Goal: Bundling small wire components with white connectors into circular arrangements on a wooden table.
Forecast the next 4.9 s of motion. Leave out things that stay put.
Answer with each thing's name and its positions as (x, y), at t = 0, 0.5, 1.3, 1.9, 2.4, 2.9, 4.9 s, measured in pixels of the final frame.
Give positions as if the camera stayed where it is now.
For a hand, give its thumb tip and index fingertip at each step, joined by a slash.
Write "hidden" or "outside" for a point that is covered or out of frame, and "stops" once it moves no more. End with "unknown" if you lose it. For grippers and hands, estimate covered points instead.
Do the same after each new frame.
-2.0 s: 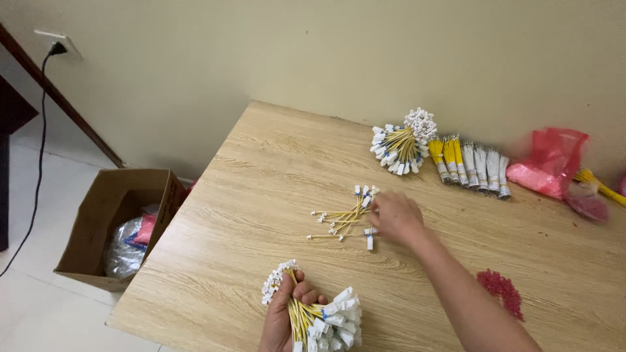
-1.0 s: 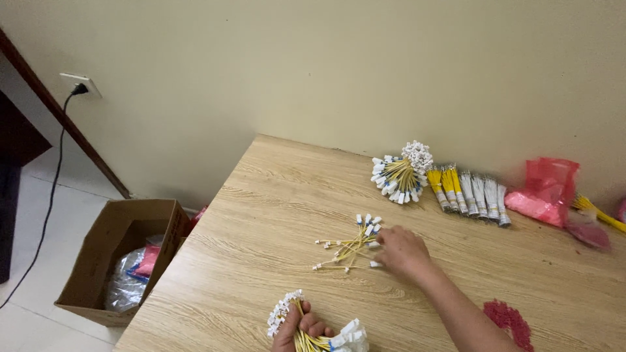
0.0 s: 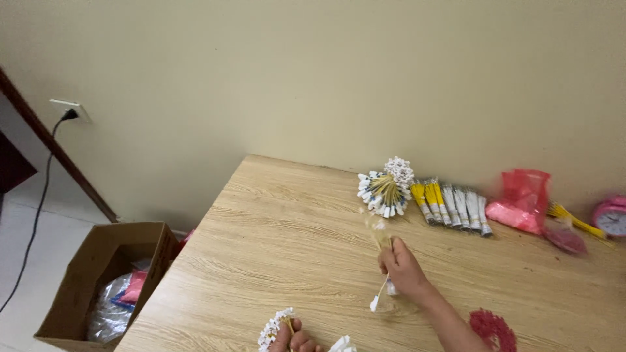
large bundle of yellow wires with white connectors: (296, 342) (295, 339) (315, 347) outside outside outside (390, 333)
small bunch of yellow wires with white connectors: (385, 252) (401, 280) (402, 285) (428, 317) (427, 329) hidden hidden
left hand: (282, 324)/(297, 322) (278, 322)/(293, 323) (307, 310)/(315, 316) (397, 328)/(386, 328) (405, 337)/(393, 307) (420, 337)/(419, 317) outside
right hand: (381, 249)/(385, 259) (400, 272)/(391, 266) (400, 271)/(390, 272) (403, 319)/(404, 330) (420, 319)/(397, 301) (443, 333)/(418, 293) outside

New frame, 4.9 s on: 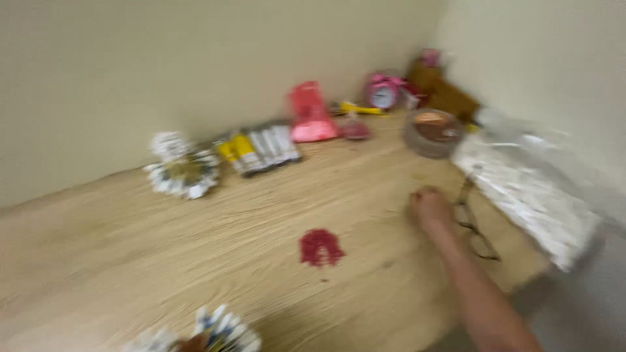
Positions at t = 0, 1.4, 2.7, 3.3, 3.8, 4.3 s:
large bundle of yellow wires with white connectors: (196, 339) outside outside outside outside outside
left hand: (274, 345)/(276, 328) outside outside outside outside/(167, 330) outside/(161, 336)
right hand: (413, 195)/(415, 198) outside/(171, 317) (237, 329)/(186, 334) outside outside/(165, 312) outside

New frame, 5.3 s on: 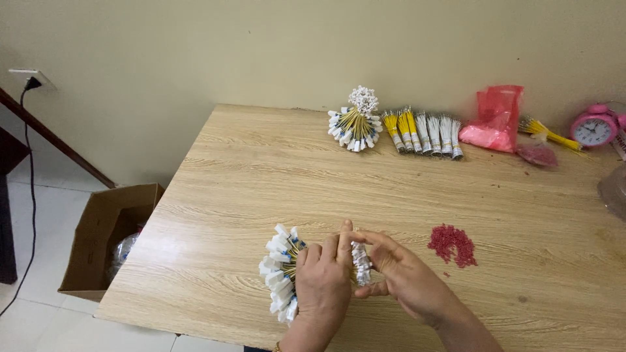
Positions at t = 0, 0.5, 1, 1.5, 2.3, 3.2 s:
large bundle of yellow wires with white connectors: (311, 270) (320, 269) (337, 280) (348, 284) (357, 266) (340, 260)
thin rubber band: hidden (339, 264) (355, 249) (343, 257) hidden hidden
left hand: (343, 249)/(346, 219) (340, 250)/(333, 219) (352, 259)/(353, 259) (362, 262)/(354, 273) (339, 286)/(335, 233) (363, 249)/(357, 232)
right hand: (372, 247)/(347, 237) (337, 275)/(352, 229) (357, 269)/(369, 214) (339, 245)/(335, 230) (344, 236)/(345, 220) (356, 207)/(325, 186)

